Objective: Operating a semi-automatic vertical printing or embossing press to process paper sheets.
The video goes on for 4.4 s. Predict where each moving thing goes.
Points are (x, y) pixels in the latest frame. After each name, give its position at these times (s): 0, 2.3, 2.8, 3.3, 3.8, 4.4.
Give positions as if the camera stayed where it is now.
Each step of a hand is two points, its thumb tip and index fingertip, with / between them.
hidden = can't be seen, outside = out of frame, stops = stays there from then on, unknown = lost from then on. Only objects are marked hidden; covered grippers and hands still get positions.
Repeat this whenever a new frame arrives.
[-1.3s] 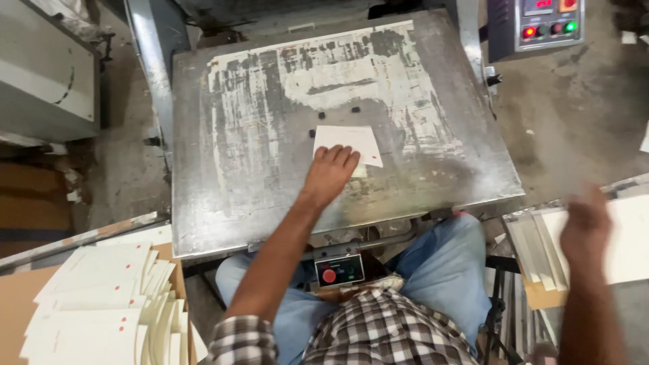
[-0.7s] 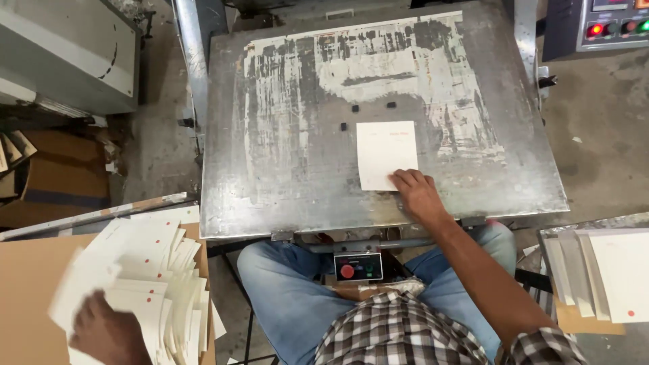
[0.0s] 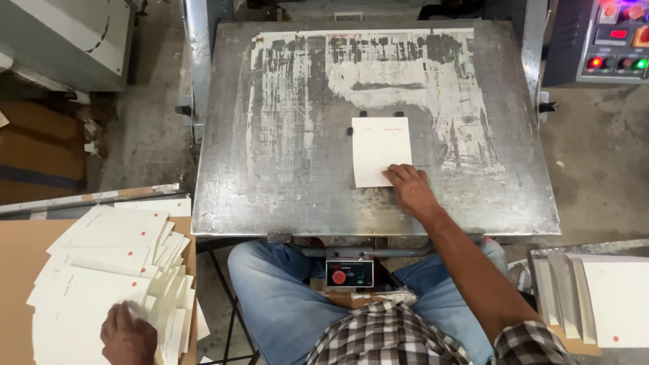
white printed paper sheet: (89, 312) hidden (103, 303) (103, 303) hidden hidden
white printed paper sheet: (382, 151) hidden (396, 143) (398, 150) (108, 189) (91, 316)
white printed paper sheet: (621, 303) outside outside (545, 231) (414, 169) (383, 151)
left hand: (135, 320)/(127, 306) (292, 230)/(299, 217) (389, 183)/(385, 153) (381, 171)/(393, 159) (128, 241)/(134, 223) (134, 326)/(130, 314)
right hand: (399, 189)/(388, 173) (596, 312)/(615, 301) (629, 317)/(633, 307) unknown

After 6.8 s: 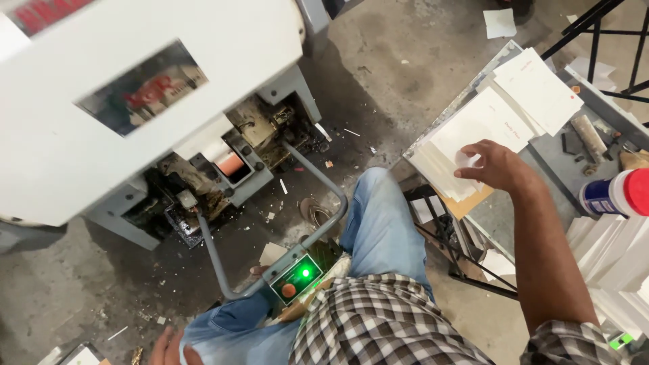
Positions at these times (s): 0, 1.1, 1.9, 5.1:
white printed paper sheet: hidden (197, 192) outside outside
white printed paper sheet: (481, 132) (452, 68) (233, 172) (208, 146)
left hand: (186, 342)/(179, 331) (257, 196)/(256, 179) outside (246, 179)/(229, 164)
right hand: (456, 176)/(464, 153) (471, 105)/(465, 100) (283, 183)/(263, 177) unknown

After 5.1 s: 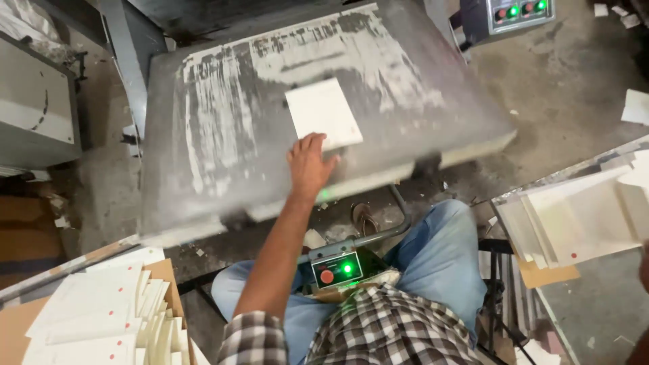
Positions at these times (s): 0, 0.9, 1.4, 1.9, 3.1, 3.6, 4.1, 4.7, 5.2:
white printed paper sheet: (323, 115) (172, 161) outside outside hidden hidden hidden (82, 350) (82, 350)
white printed paper sheet: hidden (368, 156) (326, 143) (327, 145) hidden hidden hidden (335, 137) (328, 144)
white printed paper sheet: (588, 220) (588, 220) (588, 220) (588, 220) (588, 220) (588, 210) (592, 214) (617, 206) (530, 136)
left hand: (335, 158)/(327, 137) (183, 208)/(191, 188) outside/(116, 360) outside/(117, 357) unknown

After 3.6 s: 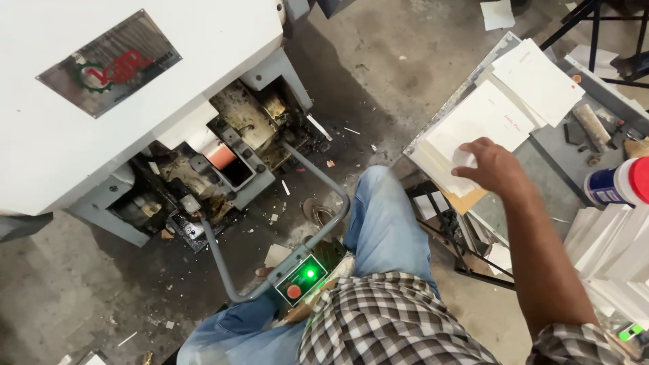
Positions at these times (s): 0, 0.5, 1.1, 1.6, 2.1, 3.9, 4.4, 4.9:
white printed paper sheet: hidden hidden (220, 179) (214, 190) outside hidden hidden hidden
white printed paper sheet: (477, 128) (480, 131) (497, 113) (401, 89) (249, 175) hidden hidden hidden
right hand: (453, 173)/(465, 148) (459, 175)/(467, 151) (493, 150)/(490, 145) (421, 113)/(421, 121) (286, 203)/(264, 188) (394, 156)/(396, 147) (452, 169)/(463, 146) (458, 171)/(464, 148)

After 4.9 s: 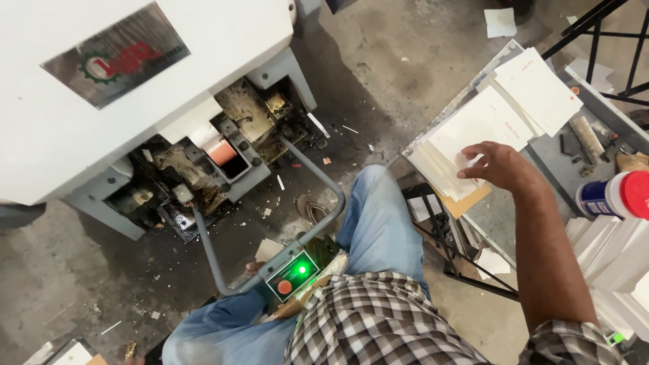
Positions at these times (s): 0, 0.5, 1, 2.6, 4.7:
white printed paper sheet: hidden (143, 90) (230, 167) outside hidden
white printed paper sheet: (479, 130) (492, 125) hidden (242, 170) hidden
left hand: (152, 341)/(140, 335) (208, 212)/(204, 199) (264, 200)/(260, 182) outside unknown
right hand: (460, 176)/(467, 153) (489, 159)/(483, 155) (506, 115)/(501, 119) (273, 193)/(256, 179) (459, 174)/(467, 152)

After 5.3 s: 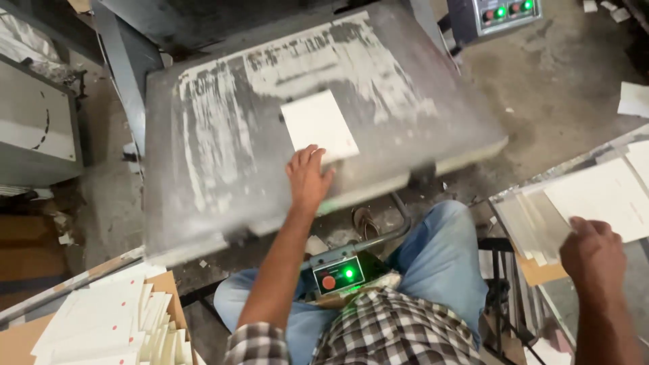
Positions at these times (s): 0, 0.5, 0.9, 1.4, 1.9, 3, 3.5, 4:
white printed paper sheet: (319, 128) (319, 152) (174, 178) outside outside hidden hidden hidden
white printed paper sheet: (598, 201) (600, 149) (361, 165) (317, 153) (317, 155) hidden hidden hidden
white printed paper sheet: hidden (571, 214) (571, 214) (571, 214) (571, 214) (571, 214) (572, 198) (567, 199)
left hand: (332, 173)/(324, 153) (322, 179)/(327, 165) (173, 230)/(183, 204) outside outside unknown
right hand: (577, 235)/(571, 225) (596, 183)/(587, 183) (394, 190)/(380, 177) (352, 181)/(334, 171) (349, 180)/(334, 171) (473, 185)/(475, 179) (534, 233)/(553, 213) (540, 232)/(551, 213)

